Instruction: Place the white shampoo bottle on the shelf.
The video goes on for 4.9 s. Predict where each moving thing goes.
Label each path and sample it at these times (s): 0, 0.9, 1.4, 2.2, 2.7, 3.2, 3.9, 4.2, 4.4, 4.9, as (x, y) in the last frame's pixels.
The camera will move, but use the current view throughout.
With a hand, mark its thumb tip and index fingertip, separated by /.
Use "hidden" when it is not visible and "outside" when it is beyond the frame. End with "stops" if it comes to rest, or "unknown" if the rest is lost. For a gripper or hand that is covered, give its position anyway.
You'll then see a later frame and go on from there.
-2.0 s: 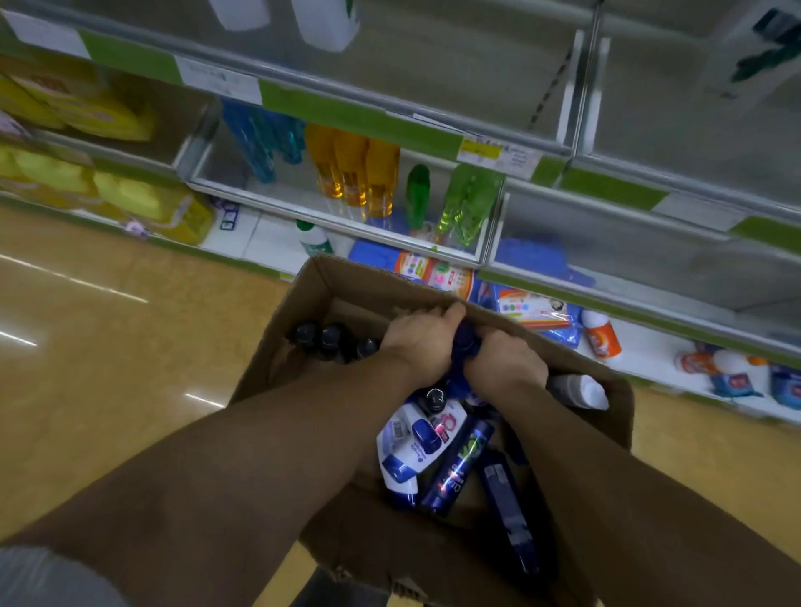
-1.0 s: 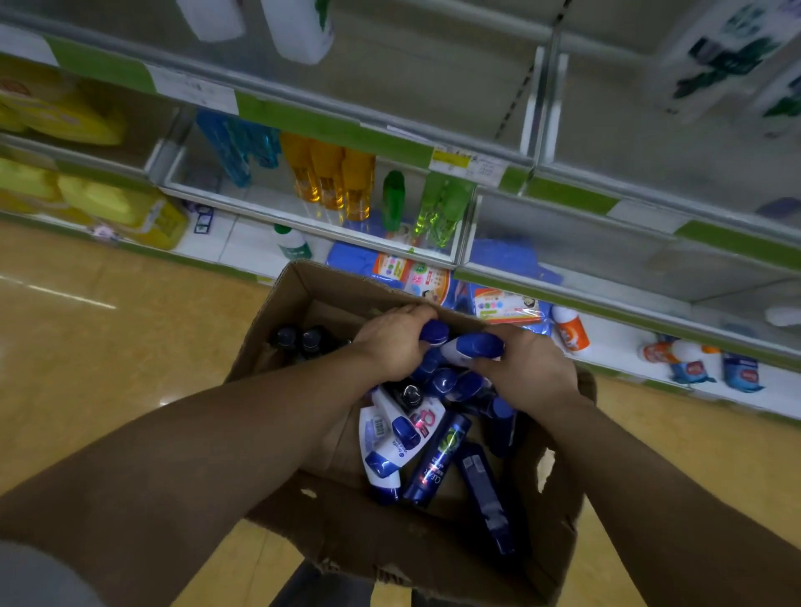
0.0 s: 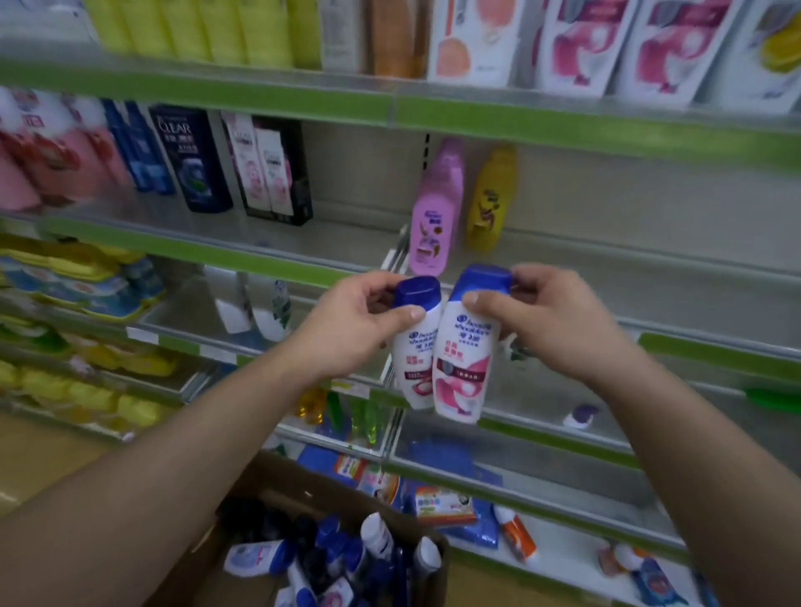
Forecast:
white shampoo bottle with blue cap and pink label: (467, 347) (567, 205) (570, 191) hidden hidden hidden hidden hidden hidden hidden
white shampoo bottle with blue cap and pink label: (417, 342) (500, 229) (539, 213) (546, 211) (540, 209) (542, 200) stops
left hand: (419, 312)/(424, 290) (490, 207)/(493, 184) (539, 190)/(536, 172) (552, 176)/(540, 180) (505, 231)/(505, 218) (353, 354)/(355, 329) (238, 452)/(234, 431) (266, 518)/(261, 503) (284, 529)/(277, 518) (317, 532)/(324, 500)
right hand: (467, 298)/(475, 300) (558, 171)/(557, 195) unknown

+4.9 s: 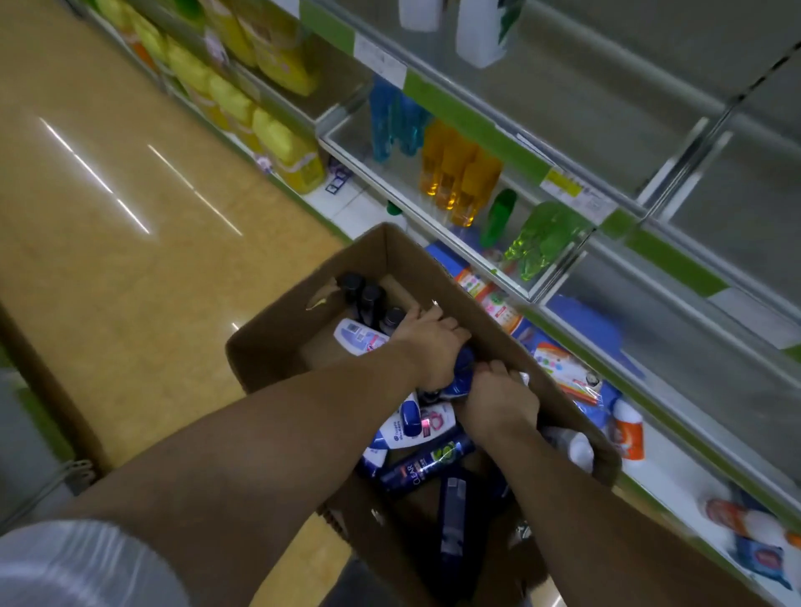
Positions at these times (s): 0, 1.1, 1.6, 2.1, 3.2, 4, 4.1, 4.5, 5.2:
white shampoo bottle with blue cap and pink label: (461, 363) (512, 268) hidden hidden hidden hidden hidden hidden hidden
left hand: (449, 365)/(465, 331) (518, 275)/(520, 228) unknown
right hand: (462, 394)/(475, 371) (580, 346)/(627, 341) unknown

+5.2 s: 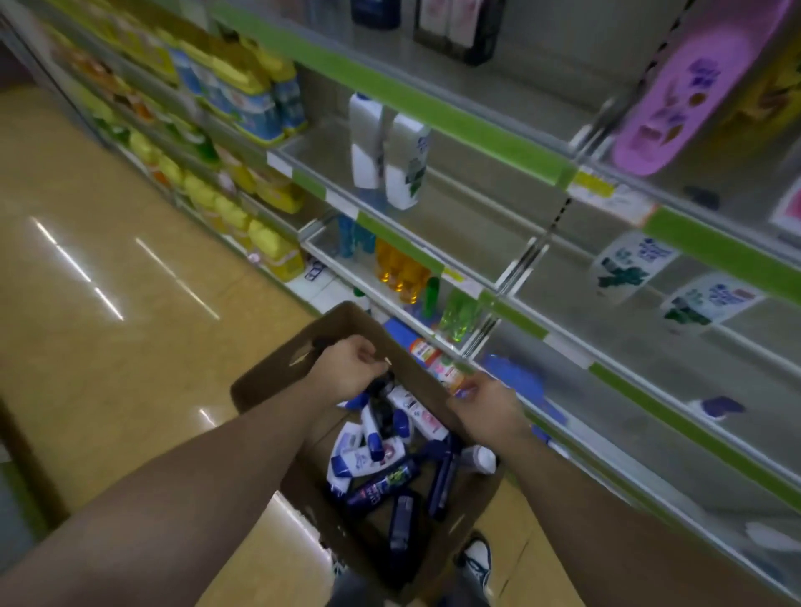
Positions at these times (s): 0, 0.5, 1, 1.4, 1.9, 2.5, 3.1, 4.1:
white Clear bottle with white cap: (417, 412) (417, 412) (417, 416) (413, 417) (419, 413) (437, 405) (452, 395) (563, 327)
white shampoo bottle with blue cap and red label: (402, 422) (402, 422) (402, 422) (402, 422) (402, 422) (407, 421) (398, 408) (462, 253)
left hand: (388, 363)/(378, 354) (358, 397)/(350, 400) (360, 431)/(358, 422) (368, 434)/(365, 418) (371, 434)/(370, 424) (404, 429)/(401, 401) (403, 418)/(399, 387) (508, 160)/(513, 165)
right hand: (447, 398)/(455, 390) (412, 404)/(419, 405) (397, 394)/(403, 403) (380, 396)/(399, 402) (403, 400)/(410, 400) (431, 404)/(447, 390) (436, 389)/(458, 372) (581, 220)/(561, 227)

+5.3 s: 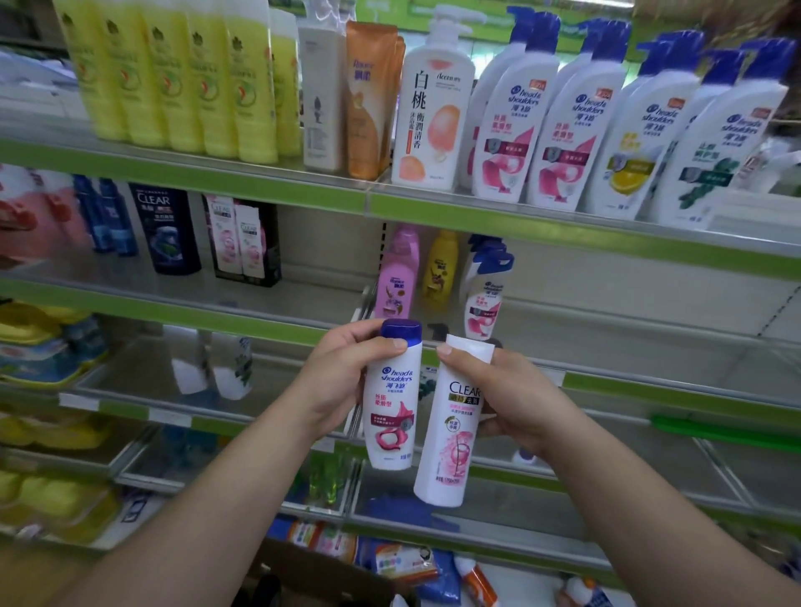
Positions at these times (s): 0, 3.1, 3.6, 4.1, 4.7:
white Clear bottle with white cap: (453, 421) (587, 288) stops
white shampoo bottle with blue cap and red label: (393, 394) (492, 289) hidden hidden hidden
right hand: (437, 348)/(438, 359) (516, 295)/(519, 291) unknown

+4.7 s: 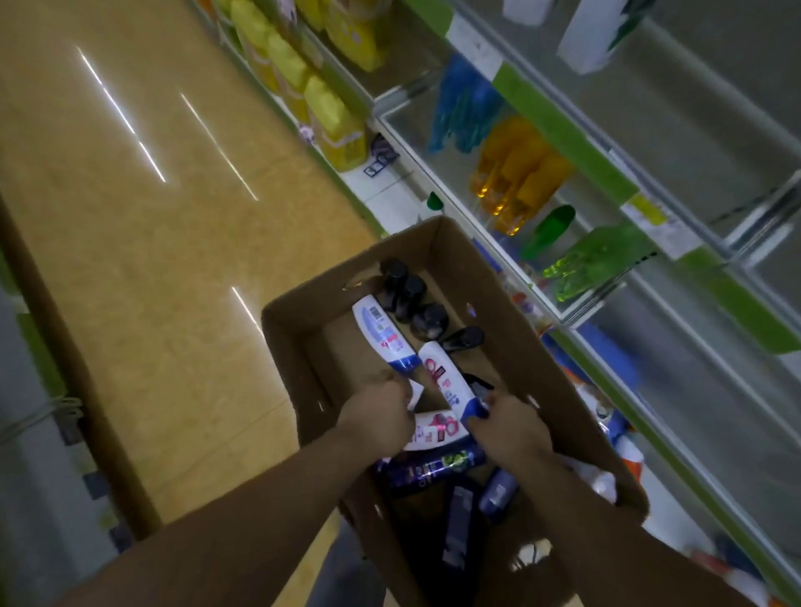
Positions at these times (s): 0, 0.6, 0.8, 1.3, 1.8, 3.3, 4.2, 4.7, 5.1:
white shampoo bottle with blue cap and red label: (449, 380) (448, 373) (469, 387) outside hidden hidden hidden hidden hidden
white shampoo bottle with blue cap and red label: (429, 429) (438, 429) (444, 427) (781, 496) hidden hidden hidden hidden hidden
left hand: (405, 411)/(405, 402) (415, 447)/(401, 402) (433, 431)/(420, 406) (760, 477)/(640, 351) unknown
right hand: (466, 414)/(483, 403) (455, 403)/(477, 393) (469, 389)/(492, 377) outside unknown

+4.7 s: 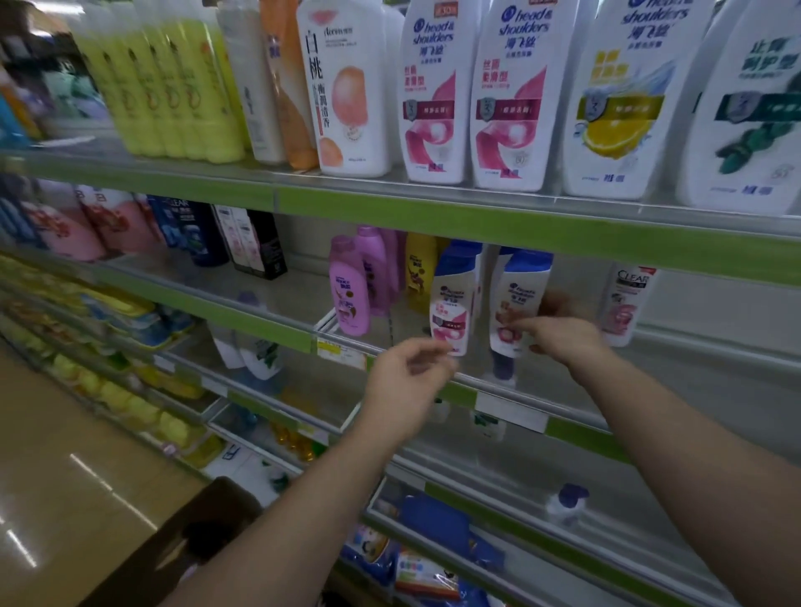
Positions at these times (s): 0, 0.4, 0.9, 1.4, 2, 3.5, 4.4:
white shampoo bottle with blue cap and red label: (519, 302) (510, 297) hidden hidden hidden (476, 299) hidden
white shampoo bottle with blue cap and red label: (204, 592) (204, 592) (204, 592) (204, 592) (204, 592) (326, 472) (508, 310)
white shampoo bottle with blue cap and red label: outside outside outside outside outside (253, 544) (423, 380)
left hand: (454, 363)/(452, 347) (286, 499)/(286, 481) outside/(191, 590) outside outside outside/(254, 558) (421, 347)/(401, 378)

